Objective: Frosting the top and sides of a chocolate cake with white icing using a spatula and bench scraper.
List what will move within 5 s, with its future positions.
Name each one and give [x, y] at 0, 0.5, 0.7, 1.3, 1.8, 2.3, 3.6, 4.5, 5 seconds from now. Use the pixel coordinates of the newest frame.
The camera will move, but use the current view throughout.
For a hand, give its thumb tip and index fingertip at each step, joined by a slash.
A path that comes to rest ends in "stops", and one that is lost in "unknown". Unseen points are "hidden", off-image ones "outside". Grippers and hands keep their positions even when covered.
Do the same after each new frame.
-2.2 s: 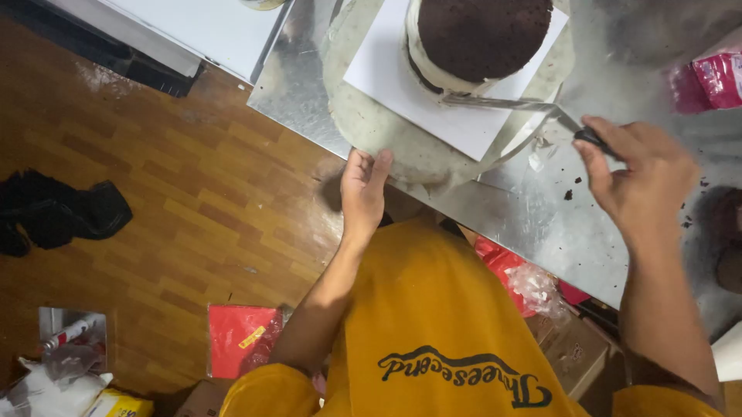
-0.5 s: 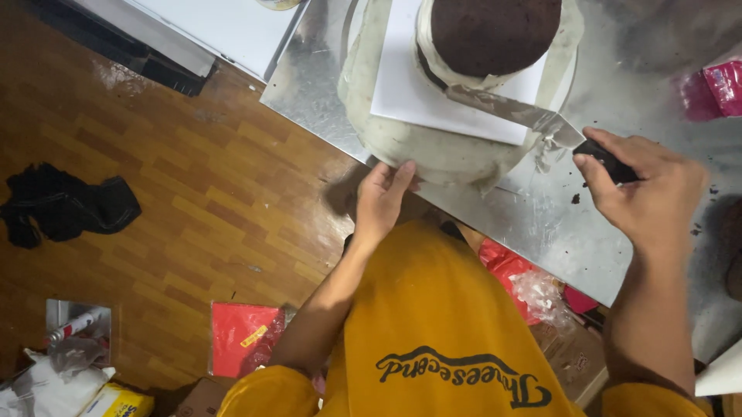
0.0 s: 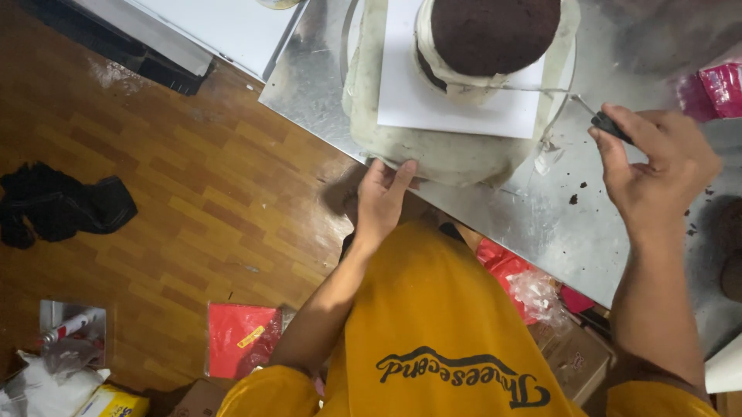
offset spatula with black handle: [559, 91] [630, 60] [591, 72] [589, 111] [556, 126] [548, 96] [567, 114] [559, 103] [550, 111]
left hand: [411, 165]/[412, 159] [387, 151]/[392, 136] [390, 150]/[390, 134] [397, 162]/[401, 155] [414, 165]/[421, 163] [408, 163]/[412, 158] [385, 146]/[387, 146] [395, 152]/[401, 152] [397, 155]/[400, 160]
right hand: [601, 137]/[613, 117] [652, 119]/[670, 101] [638, 100]/[662, 83] [646, 128]/[655, 116] [589, 160]/[610, 138] [586, 128]/[600, 118] [603, 140]/[621, 127] [608, 140]/[621, 128] [591, 138]/[604, 125]

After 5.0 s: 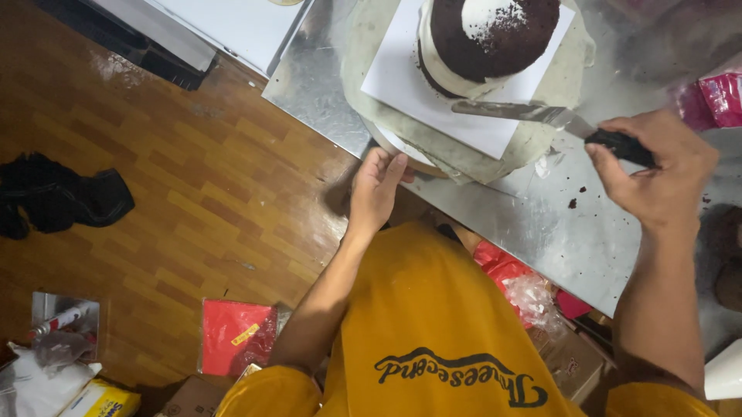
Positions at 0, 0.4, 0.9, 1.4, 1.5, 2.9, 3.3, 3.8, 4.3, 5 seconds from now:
offset spatula with black handle: [556, 117] [545, 112] [557, 85] [551, 137] [542, 135] [578, 103] [531, 142] [545, 119] [603, 86] [543, 123]
left hand: [401, 156]/[404, 161] [407, 158]/[409, 162] [415, 166]/[419, 164] [397, 155]/[403, 161] [401, 159]/[406, 164] [385, 155]/[398, 154] [416, 175]/[416, 181] [411, 166]/[412, 156] [411, 168]/[420, 175] [413, 169]/[421, 171]
right hand: [596, 146]/[610, 133] [584, 146]/[593, 140] [608, 132]/[621, 123] [583, 165]/[597, 154] [578, 165]/[591, 153] [628, 167]/[642, 153] [566, 178]/[580, 163] [583, 147]/[600, 149] [635, 158]/[657, 144] [576, 157]/[595, 145]

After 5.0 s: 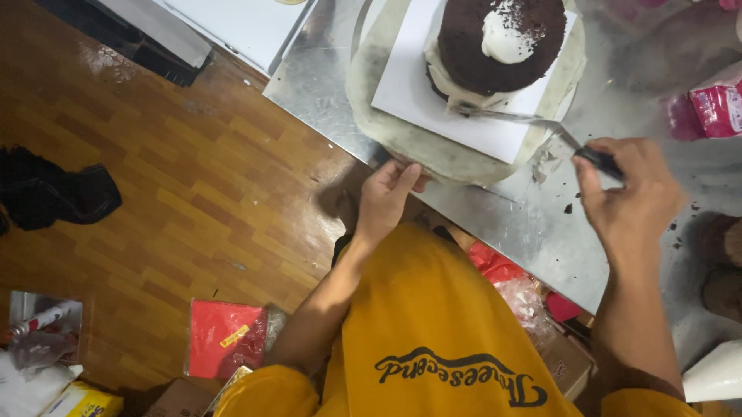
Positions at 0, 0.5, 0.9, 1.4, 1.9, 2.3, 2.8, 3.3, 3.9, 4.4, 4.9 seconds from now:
offset spatula with black handle: [545, 124] [565, 107] [557, 129] [533, 147] [554, 118] [614, 86] [579, 93] [560, 94] [623, 105] [544, 142] [545, 117]
left hand: [415, 169]/[422, 171] [426, 175]/[430, 180] [382, 145]/[391, 147] [416, 170]/[420, 176] [431, 179]/[430, 191] [409, 168]/[415, 165] [432, 183]/[435, 194] [400, 161]/[412, 167] [376, 134]/[386, 137] [394, 148]/[407, 152] [401, 154]/[415, 154]
right hand: [577, 158]/[596, 146] [605, 159]/[623, 150] [591, 171]/[612, 157] [567, 178]/[581, 166] [590, 159]/[605, 155] [643, 166]/[665, 150] [606, 138]/[632, 117] [589, 139]/[618, 107] [660, 160]/[692, 143] [577, 175]/[592, 161] [570, 148]/[586, 144]

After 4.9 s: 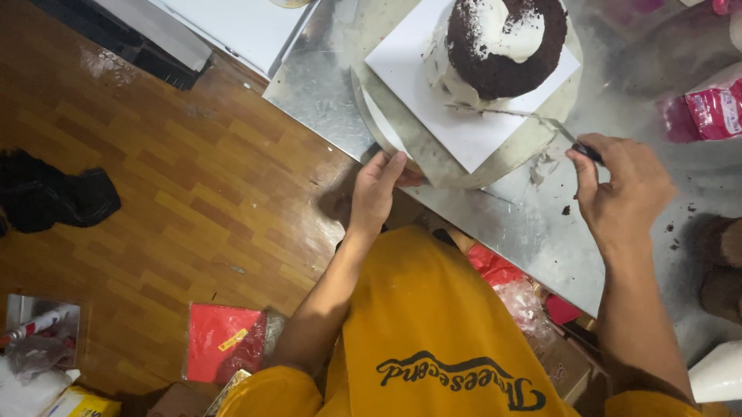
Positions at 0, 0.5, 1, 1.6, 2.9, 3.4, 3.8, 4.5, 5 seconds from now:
offset spatula with black handle: [543, 119] [566, 104] [541, 135] [591, 119] [560, 109] [562, 106] [588, 100] [591, 82] [613, 58]
chocolate cake on white square board: [499, 51] [496, 48] [496, 51] [492, 49] [480, 51] [478, 48] [479, 43] [480, 47] [484, 41]
cake turntable with grey-green top: [466, 88] [462, 87] [463, 86] [460, 84] [463, 84] [458, 84] [456, 82] [451, 81] [452, 77]
left hand: [400, 156]/[414, 156] [403, 160]/[415, 162] [391, 149]/[398, 148] [366, 142]/[353, 127] [381, 145]/[383, 136] [384, 153]/[392, 147] [377, 153]/[382, 149] [371, 146]/[365, 154] [365, 136]/[361, 132]
right hand: [568, 150]/[583, 146] [599, 147]/[617, 144] [570, 168]/[586, 157] [636, 171]/[650, 155] [599, 139]/[608, 125] [600, 136]/[610, 125] [630, 139]/[644, 127] [627, 110]/[641, 97] [649, 92]/[667, 82]

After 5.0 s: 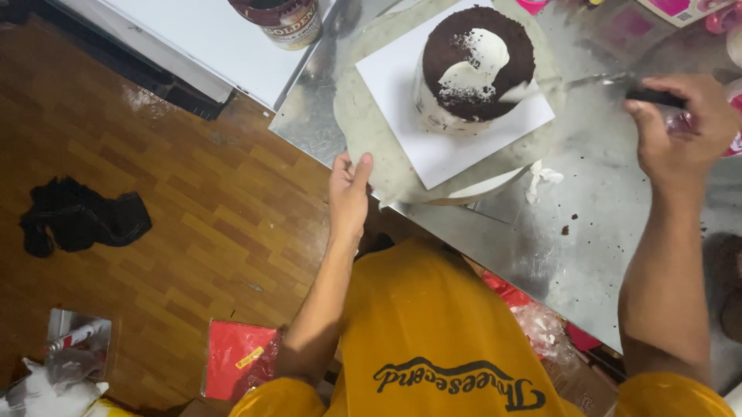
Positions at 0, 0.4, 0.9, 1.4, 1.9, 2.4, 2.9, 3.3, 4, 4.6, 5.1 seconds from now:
offset spatula with black handle: [597, 80] [587, 89] [524, 140] [530, 149] [525, 152] [522, 149] [574, 146] [563, 125] [515, 159] [555, 109] [584, 116]
left hand: [368, 157]/[365, 154] [367, 166]/[358, 157] [401, 185]/[406, 183] [400, 180]/[403, 168] [397, 183]/[397, 162] [394, 185]/[396, 171] [383, 179]/[384, 164] [408, 195]/[413, 189] [390, 176]/[394, 161] [384, 182]/[394, 187] [396, 179]/[406, 175]
right hand: [635, 110]/[651, 100] [632, 111]/[649, 95] [568, 162]/[579, 131] [577, 183]/[590, 150] [569, 177]/[583, 145] [561, 164]/[572, 138] [620, 180]/[638, 157] [608, 171]/[629, 148] [565, 186]/[578, 159] [600, 140]/[616, 117] [601, 180]/[616, 149]

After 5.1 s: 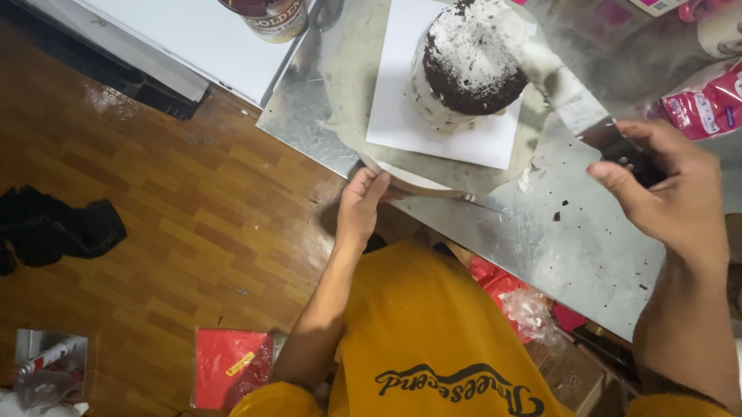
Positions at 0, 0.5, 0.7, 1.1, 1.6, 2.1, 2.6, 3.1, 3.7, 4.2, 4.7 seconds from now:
offset spatula with black handle: [574, 102] [733, 181] [653, 186] [634, 192] [665, 162] [667, 132] [523, 208] [601, 113] [606, 107] [598, 126] [634, 97]
chocolate cake on white square board: [468, 64] [495, 53] stops
cake turntable with grey-green top: [441, 95] [458, 83] stops
steel bench scraper: hidden [499, 149] [499, 149] [504, 164] [514, 204] [442, 227] [396, 165] [355, 166] [353, 151] [350, 152] [347, 148]
crumpled white tissue: [527, 176] [527, 176] [527, 176] [527, 176] [575, 199] [590, 190] stops
left hand: [385, 174]/[394, 168] [442, 204]/[442, 195] [471, 178]/[460, 159] [477, 184]/[469, 184] [488, 225]/[488, 219] [424, 262]/[419, 242] [399, 213]/[393, 193] [347, 187]/[356, 172] [344, 171]/[359, 160] [342, 174]/[355, 159] [337, 170]/[351, 151]
right hand: [593, 167]/[607, 135] [690, 201]/[690, 205] [621, 217]/[624, 215] [598, 213]/[605, 211] [600, 186]/[623, 182] [627, 163]/[635, 162] [560, 218]/[560, 183] [624, 157]/[627, 134] [644, 147]/[668, 119] [631, 162]/[656, 138] [662, 127]/[684, 108]

